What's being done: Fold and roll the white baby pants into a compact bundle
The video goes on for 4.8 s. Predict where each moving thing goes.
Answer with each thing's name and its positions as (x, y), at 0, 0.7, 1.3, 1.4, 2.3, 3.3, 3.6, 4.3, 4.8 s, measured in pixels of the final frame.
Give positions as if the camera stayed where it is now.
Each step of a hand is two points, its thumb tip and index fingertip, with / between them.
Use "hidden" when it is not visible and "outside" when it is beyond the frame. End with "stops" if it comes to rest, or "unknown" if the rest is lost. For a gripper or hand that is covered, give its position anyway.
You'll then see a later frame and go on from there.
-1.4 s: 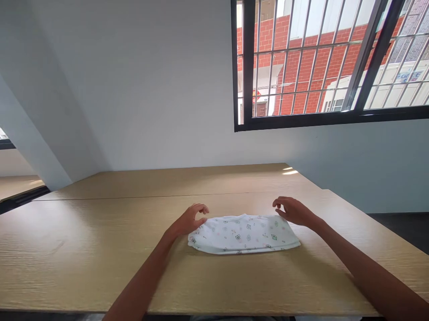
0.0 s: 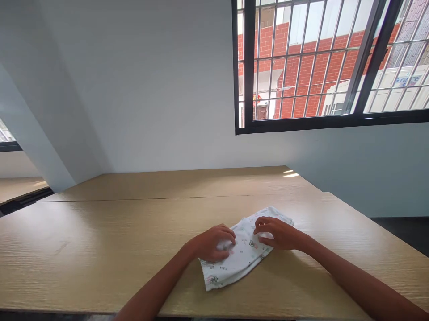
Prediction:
white patterned baby pants: (245, 248) (248, 256) (250, 255) (250, 255) (246, 257) (246, 257) (246, 256) stops
left hand: (228, 255)/(238, 250) (236, 266)/(242, 265) (233, 243)/(244, 241) (229, 242)/(242, 242) (231, 238)/(237, 242) (223, 242)/(235, 246) (225, 238)/(234, 243) (227, 241)/(237, 243) (221, 239)/(236, 237)
right hand: (261, 240)/(255, 237) (258, 246)/(248, 238) (260, 249)/(249, 240) (261, 246)/(252, 241) (267, 253)/(252, 243) (258, 239)/(255, 244) (263, 240)/(250, 238) (266, 238)/(251, 238) (268, 237)/(253, 238)

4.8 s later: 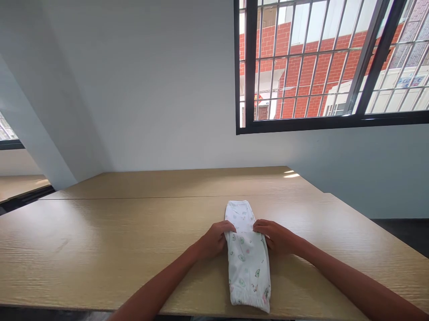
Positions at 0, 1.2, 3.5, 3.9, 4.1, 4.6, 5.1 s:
white patterned baby pants: (246, 252) (246, 249) (250, 249) (285, 242) (257, 201) (258, 237) (247, 189)
left hand: (221, 238)/(237, 236) (229, 234)/(234, 238) (236, 246)/(236, 248) (233, 195)/(235, 194) (233, 185)/(234, 181) (232, 192)/(238, 187) (227, 171)/(229, 166)
right hand: (268, 236)/(254, 237) (257, 234)/(254, 235) (269, 240)/(266, 254) (290, 209)/(281, 196) (277, 183)/(269, 176) (273, 200)/(271, 196) (264, 168)/(260, 162)

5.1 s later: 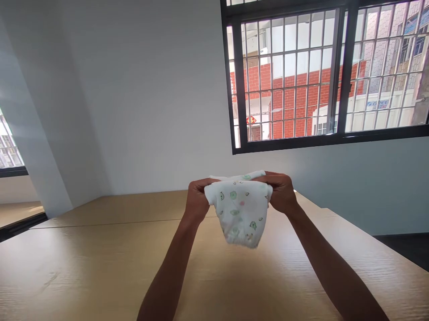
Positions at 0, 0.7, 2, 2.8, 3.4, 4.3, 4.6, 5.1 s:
white patterned baby pants: (240, 207) (247, 231) (237, 199) (237, 200) (236, 248) (235, 271) (240, 269) (241, 269)
left hand: (222, 192)/(224, 186) (226, 195)/(225, 184) (229, 187)/(226, 181) (223, 188)/(223, 188) (244, 291)/(251, 279) (222, 275)/(226, 271) (225, 273)/(224, 266) (227, 283)/(224, 270)
right hand: (253, 187)/(249, 183) (257, 189)/(259, 185) (245, 180)/(244, 180) (246, 186)/(250, 194) (270, 264)/(255, 245) (248, 269)/(240, 262) (251, 252)/(254, 249) (250, 247)/(253, 251)

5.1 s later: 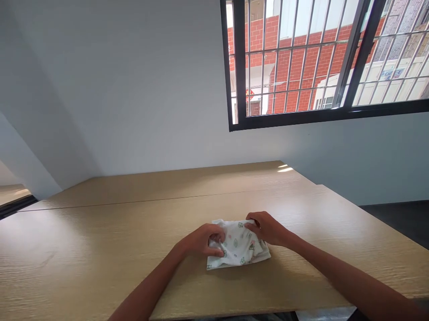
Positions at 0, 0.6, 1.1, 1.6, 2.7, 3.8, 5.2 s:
white patterned baby pants: (238, 244) (237, 243) (240, 243) (240, 243) (243, 243) (238, 257) (233, 240)
left hand: (224, 258)/(221, 246) (227, 277)/(221, 254) (219, 257)/(217, 253) (217, 262)/(215, 257) (216, 264)/(240, 261) (230, 265)/(239, 236) (236, 257)/(242, 253)
right hand: (247, 224)/(250, 228) (261, 259)/(247, 238) (256, 230)/(245, 231) (262, 227)/(250, 231) (265, 226)/(255, 227) (257, 271)/(243, 253) (248, 249)/(239, 239)

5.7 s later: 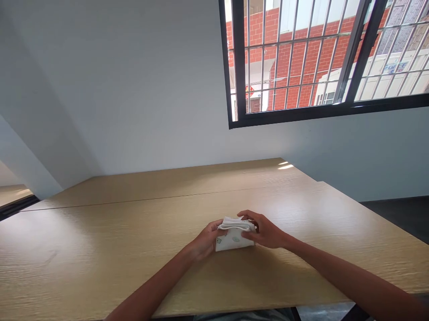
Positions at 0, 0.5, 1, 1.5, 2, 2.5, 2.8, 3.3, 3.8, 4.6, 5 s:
white patterned baby pants: (235, 235) (239, 249) (236, 239) (236, 235) (239, 246) (238, 248) stops
left hand: (231, 231)/(235, 224) (232, 246)/(236, 229) (231, 238)/(234, 231) (230, 228)/(231, 225) (231, 240)/(231, 234) (230, 243)/(234, 227) (231, 244)/(236, 233) (232, 241)/(236, 236) (231, 231)/(233, 236) (230, 231)/(234, 238) (230, 240)/(235, 234)
right hand: (242, 237)/(238, 219) (243, 237)/(238, 230) (246, 252)/(235, 222) (241, 231)/(238, 220) (243, 244)/(239, 235) (244, 239)/(241, 231) (244, 239)/(243, 234) (243, 238)/(244, 237) (242, 233)/(246, 240) (243, 236)/(246, 240) (244, 237)/(247, 240)

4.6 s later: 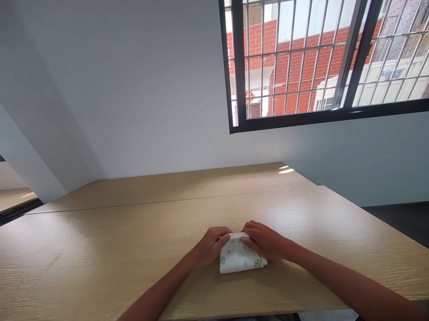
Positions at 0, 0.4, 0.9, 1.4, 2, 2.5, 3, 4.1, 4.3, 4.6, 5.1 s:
left hand: (231, 234)/(235, 241) (231, 243)/(236, 238) (229, 244)/(236, 238) (229, 244)/(236, 238) (229, 244)/(235, 238) (229, 244)/(235, 238) (229, 244)/(235, 238) (228, 244)/(235, 237) (227, 245)/(233, 238) (227, 247)/(235, 241) (234, 248)/(238, 243)
right hand: (244, 240)/(247, 244) (244, 241)/(247, 244) (245, 242)/(248, 244) (245, 242)/(247, 244) (245, 242)/(247, 244) (245, 242)/(247, 244) (245, 242)/(247, 244) (246, 244)/(240, 239) (247, 243)/(242, 242) (248, 244)/(242, 242) (246, 248)/(239, 248)

